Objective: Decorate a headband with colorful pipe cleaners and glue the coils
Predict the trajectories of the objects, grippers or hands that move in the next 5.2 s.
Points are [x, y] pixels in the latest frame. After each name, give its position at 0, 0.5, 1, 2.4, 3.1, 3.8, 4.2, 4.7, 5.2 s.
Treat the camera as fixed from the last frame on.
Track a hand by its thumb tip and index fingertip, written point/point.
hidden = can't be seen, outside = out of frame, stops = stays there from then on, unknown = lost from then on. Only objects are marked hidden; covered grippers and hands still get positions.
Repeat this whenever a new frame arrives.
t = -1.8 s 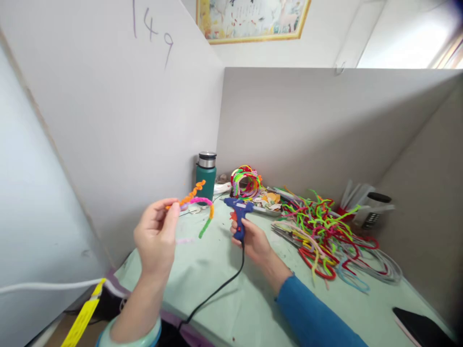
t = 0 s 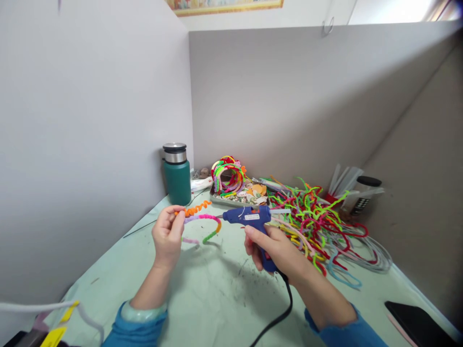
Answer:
blue hot glue gun: [254, 220] [253, 219] [254, 218] [240, 227] [240, 227] [243, 226] [246, 223] [250, 219] [249, 219]
multicolored fuzzy headband: [200, 217] [200, 218] [201, 218] [206, 224] [208, 224] [208, 223] [208, 218] stops
orange pipe cleaner coil: [196, 209] [196, 210] [199, 209] [204, 202] [207, 201] [204, 202] [197, 201] [199, 201] [201, 201]
left hand: [183, 213]/[183, 211] [184, 214]/[184, 211] [186, 214]/[186, 211] [196, 210]/[195, 206] [199, 211]/[199, 207] [197, 211]/[197, 207] [191, 209]/[189, 206] stops
right hand: [246, 227]/[249, 246] [246, 228]/[251, 248] [245, 227]/[251, 250] [231, 238]/[243, 262] [230, 240]/[244, 264] [233, 238]/[245, 263] [238, 235]/[251, 259] [239, 230]/[252, 254] [240, 230]/[253, 254]

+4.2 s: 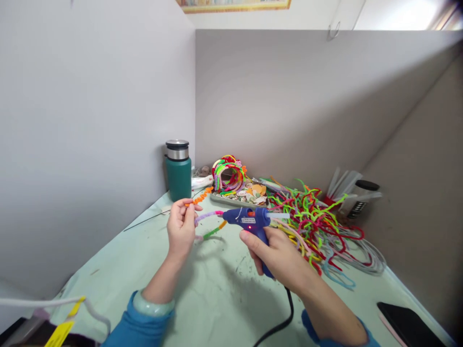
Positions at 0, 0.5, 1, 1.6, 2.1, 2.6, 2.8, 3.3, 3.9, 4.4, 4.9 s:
blue hot glue gun: [252, 221] [254, 217] [253, 217] [253, 216] [172, 222] [167, 231] stops
multicolored fuzzy headband: [211, 215] [211, 213] [210, 214] [203, 208] [150, 199] [242, 252] [279, 274] [269, 248] [263, 233] [263, 231] [262, 228]
orange pipe cleaner coil: [200, 198] [203, 198] [204, 198] [193, 198] [125, 188] [239, 213] [272, 220] [268, 218] [263, 223] [260, 224] [255, 223]
left hand: [194, 206]/[192, 202] [196, 207]/[194, 204] [197, 208]/[194, 205] [184, 208]/[181, 205] [97, 203]/[109, 200] unknown
right hand: [243, 232]/[255, 256] [244, 227]/[255, 251] [244, 227]/[256, 251] [245, 226]/[254, 244] [174, 237]/[183, 227] [275, 219]/[263, 237] [294, 220]/[283, 205] [283, 222]/[276, 218] [279, 225]/[272, 222] [275, 225]/[270, 223] [280, 227]/[273, 221]

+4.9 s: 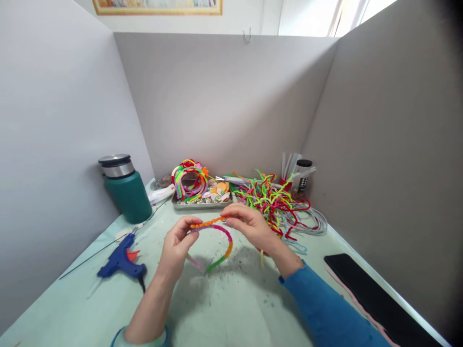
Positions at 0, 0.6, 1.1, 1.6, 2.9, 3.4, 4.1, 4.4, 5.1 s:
multicolored fuzzy headband: [216, 227] [215, 226] [222, 230] [220, 226] [209, 224] [212, 222] [222, 242] [218, 257] [212, 223]
right hand: [227, 221]/[221, 217] [228, 218]/[223, 220] [226, 225]/[222, 227] [225, 225]/[221, 226] [225, 228]/[224, 228] [228, 224]/[226, 224] [231, 227]/[227, 224] [227, 225]/[225, 220] [224, 224]/[220, 219]

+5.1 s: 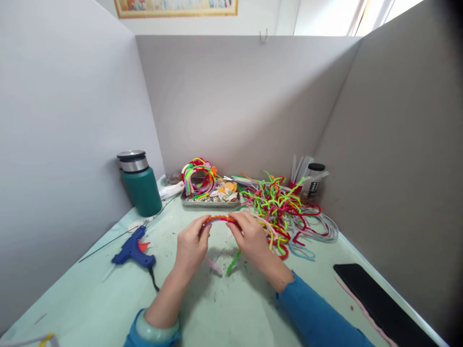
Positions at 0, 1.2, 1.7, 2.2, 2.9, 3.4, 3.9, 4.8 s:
multicolored fuzzy headband: [220, 221] [216, 222] [216, 224] [221, 217] [223, 217] [230, 245] stops
left hand: [209, 226]/[212, 218] [214, 228]/[199, 198] [212, 225]/[209, 214] [210, 222]/[212, 217] [214, 226]/[212, 220] [208, 224]/[209, 220] [206, 225]/[205, 223] [212, 226]/[211, 237]
right hand: [231, 223]/[228, 218] [228, 224]/[225, 224] [228, 226]/[225, 223] [235, 218]/[232, 218] [239, 218]/[235, 216] [232, 220]/[231, 218] [239, 218]/[232, 220] [237, 223]/[236, 229]

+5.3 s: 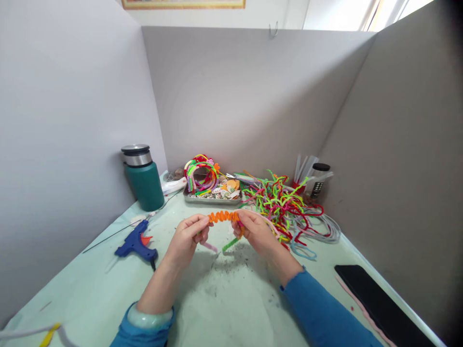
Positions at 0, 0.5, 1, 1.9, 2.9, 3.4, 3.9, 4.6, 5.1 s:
blue hot glue gun: [135, 244] [135, 244] [135, 244] [135, 244] [135, 244] [135, 244] [149, 224] [196, 228] [196, 225]
multicolored fuzzy headband: [231, 244] [231, 266] [219, 221] [220, 225] [223, 227] [143, 194] [11, 187] [163, 216] [168, 221]
orange pipe cleaner coil: [224, 216] [224, 221] [225, 216] [220, 219] [224, 221] [130, 196] outside [168, 203] [172, 204]
left hand: [209, 219]/[211, 227] [216, 222]/[216, 231] [215, 217]/[216, 213] [223, 224]/[221, 220] [221, 229]/[226, 221] [129, 213]/[129, 204] outside [160, 208]/[169, 204] [167, 217]/[171, 206]
right hand: [240, 213]/[234, 219] [231, 225]/[225, 221] [233, 222]/[228, 219] [227, 224]/[223, 225] [229, 222]/[224, 223] [189, 230]/[187, 230] [159, 238]/[159, 226] [193, 240]/[191, 245] [194, 235]/[191, 253]

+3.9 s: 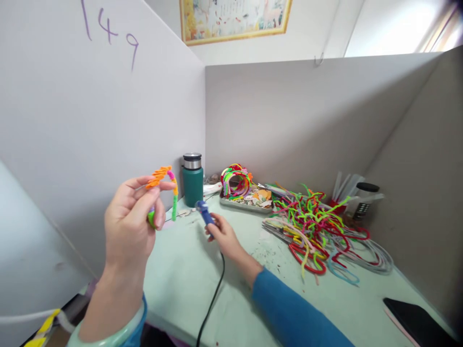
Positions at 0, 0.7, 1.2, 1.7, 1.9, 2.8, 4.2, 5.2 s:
blue hot glue gun: [205, 214] [251, 215] [248, 214] [249, 215] [249, 215] [248, 217] [195, 228] [195, 228]
multicolored fuzzy headband: [170, 175] [217, 210] [220, 214] [221, 214] [221, 214] [220, 212] [258, 221] [253, 233]
orange pipe cleaner coil: [159, 176] [221, 200] [223, 201] [225, 202] [224, 202] [223, 200] [263, 211] [261, 212]
left hand: [163, 191]/[158, 183] [215, 202]/[220, 201] [220, 210]/[222, 203] [223, 213]/[223, 204] [222, 213]/[223, 205] [221, 213]/[222, 204] [258, 223]/[260, 214] [254, 218]/[256, 214]
right hand: [209, 227]/[208, 218] [243, 231]/[238, 236] [243, 228]/[237, 243] [244, 228]/[242, 245] [243, 227]/[242, 246] [241, 229]/[244, 249] [270, 216]/[265, 214] [261, 225]/[253, 223]

